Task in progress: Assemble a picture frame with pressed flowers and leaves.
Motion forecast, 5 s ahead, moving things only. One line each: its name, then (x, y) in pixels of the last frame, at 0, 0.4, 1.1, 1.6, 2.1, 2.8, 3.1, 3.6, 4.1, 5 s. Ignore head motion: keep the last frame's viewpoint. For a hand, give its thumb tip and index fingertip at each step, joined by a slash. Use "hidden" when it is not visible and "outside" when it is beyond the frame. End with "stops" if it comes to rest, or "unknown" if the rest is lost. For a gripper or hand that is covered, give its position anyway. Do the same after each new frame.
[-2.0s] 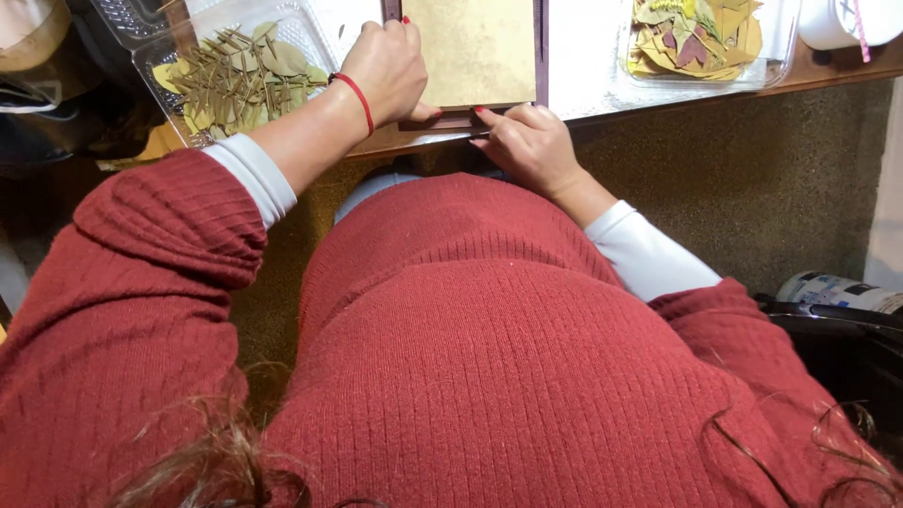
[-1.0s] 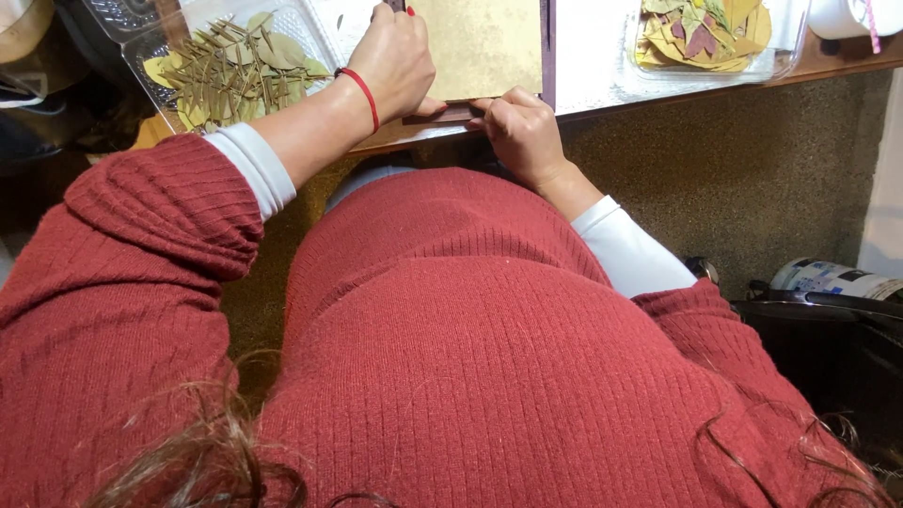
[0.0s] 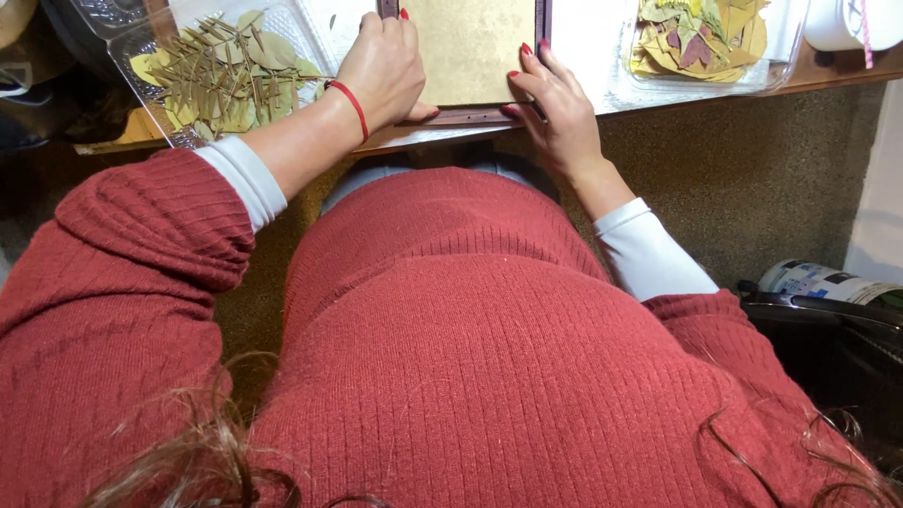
left hand: (428, 117)/(378, 69) (428, 114)/(380, 58) outside (480, 10)/outside (479, 10)/outside (501, 13)/outside (500, 13)/outside (498, 11)/outside (497, 11)/outside outside
right hand: (508, 103)/(515, 75) (506, 100)/(509, 70) (530, 1)/outside outside outside outside outside outside outside outside

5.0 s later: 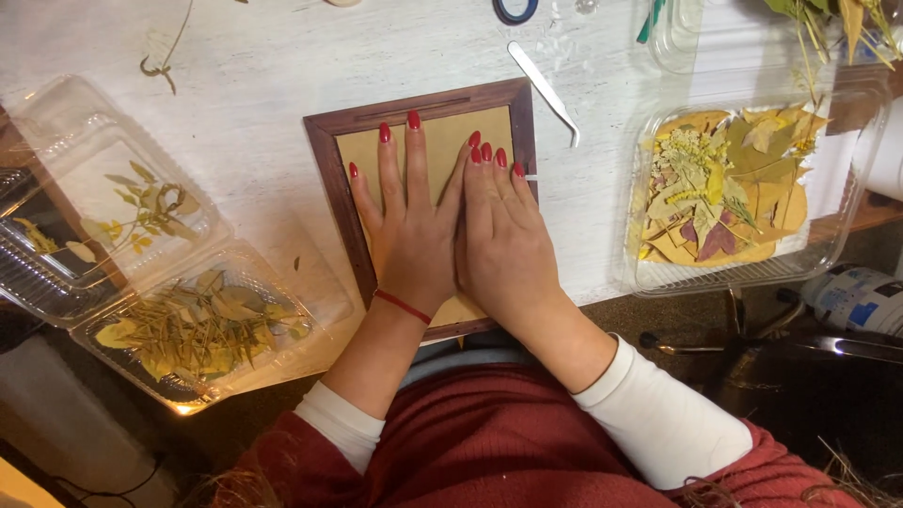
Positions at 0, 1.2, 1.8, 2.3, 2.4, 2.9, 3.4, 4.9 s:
left hand: (458, 203)/(466, 143) (517, 248)/(472, 152) (470, 206)/(470, 146) (454, 219)/(485, 154) (476, 228)/(483, 154) (513, 247)/(483, 151) (494, 241)/(484, 152) (510, 265)/(477, 160)
right hand: (467, 220)/(478, 163) (491, 264)/(535, 203) (483, 260)/(477, 209) (481, 258)/(489, 200) (481, 255)/(492, 209) (481, 247)/(524, 240) (472, 258)/(502, 195) (502, 185)/(534, 144)

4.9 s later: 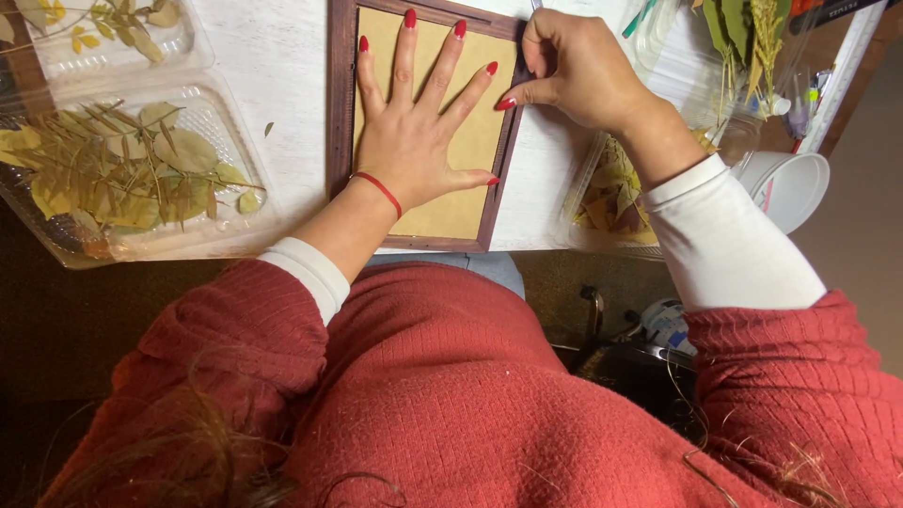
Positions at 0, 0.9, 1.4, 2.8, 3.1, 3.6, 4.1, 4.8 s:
left hand: (491, 181)/(492, 67) (488, 181)/(485, 71) (489, 173)/(472, 81) (465, 125)/(442, 83) (469, 137)/(424, 84) (468, 134)/(429, 89) (460, 131)/(423, 91) (464, 131)/(422, 76)
right hand: (505, 101)/(546, 66) (496, 102)/(538, 95) (479, 68)/(489, 42) (375, 12)/(380, 15) (386, 15)/outside (380, 15)/outside (382, 13)/outside (366, 27)/outside

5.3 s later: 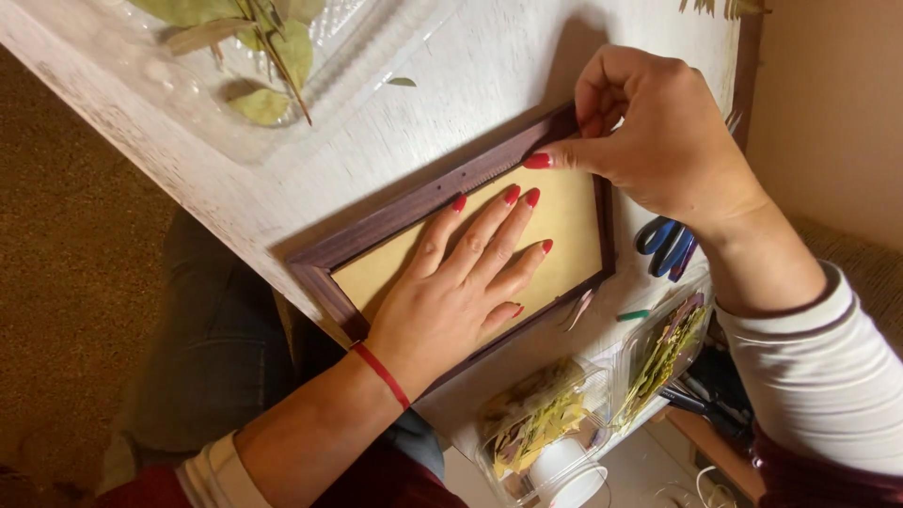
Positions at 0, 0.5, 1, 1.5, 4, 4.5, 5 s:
dark wooden picture frame with tan backing board: (477, 254) (477, 254) (477, 254) (477, 254) (513, 308) (459, 256) (495, 236)
left hand: (518, 314)/(542, 238) (525, 332)/(572, 233) (530, 352)/(589, 267) (539, 367)/(646, 299) (725, 351)/(770, 321) unknown

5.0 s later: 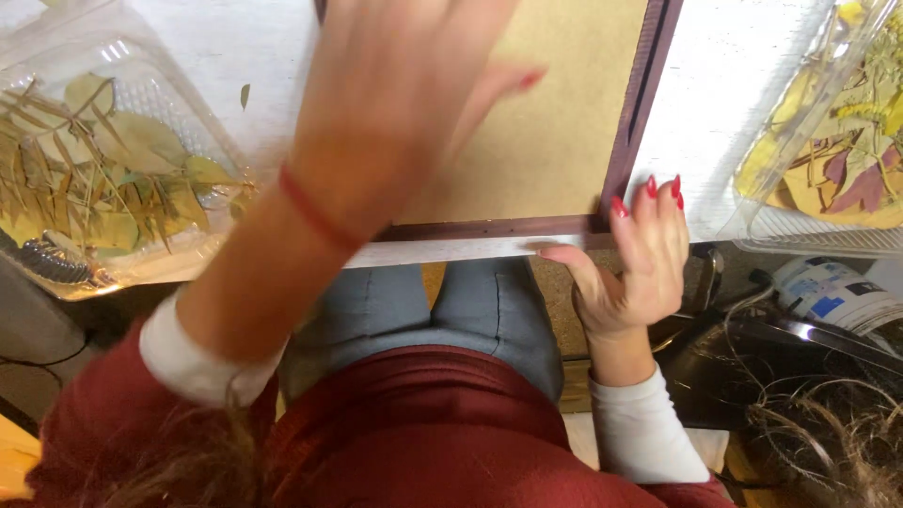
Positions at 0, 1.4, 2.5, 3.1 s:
right hand: (543, 245)/(619, 197) (590, 220)/(585, 202) (618, 185)/(622, 160) (610, 184)/(607, 159)

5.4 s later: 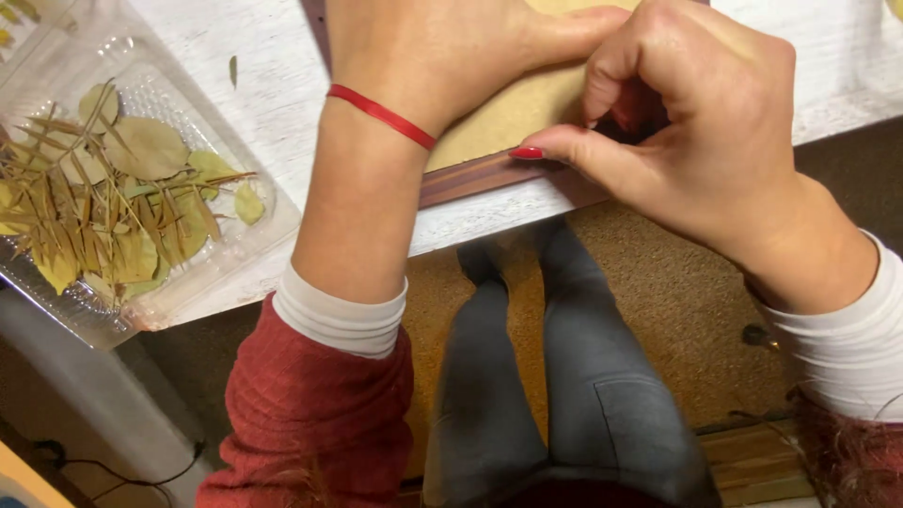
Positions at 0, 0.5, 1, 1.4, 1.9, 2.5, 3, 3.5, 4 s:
dark wooden picture frame with tan backing board: (501, 35) (501, 35) (501, 35) (501, 35) (501, 35) (501, 35) (501, 35) (416, 53) (426, 39)
right hand: (550, 141)/(626, 113) (524, 144)/(607, 147) (684, 81)/(744, 123) (503, 270)/(492, 192) (556, 29)/outside (553, 32)/outside (663, 98)/outside (589, 142)/(643, 30) (646, 158)/(701, 35)

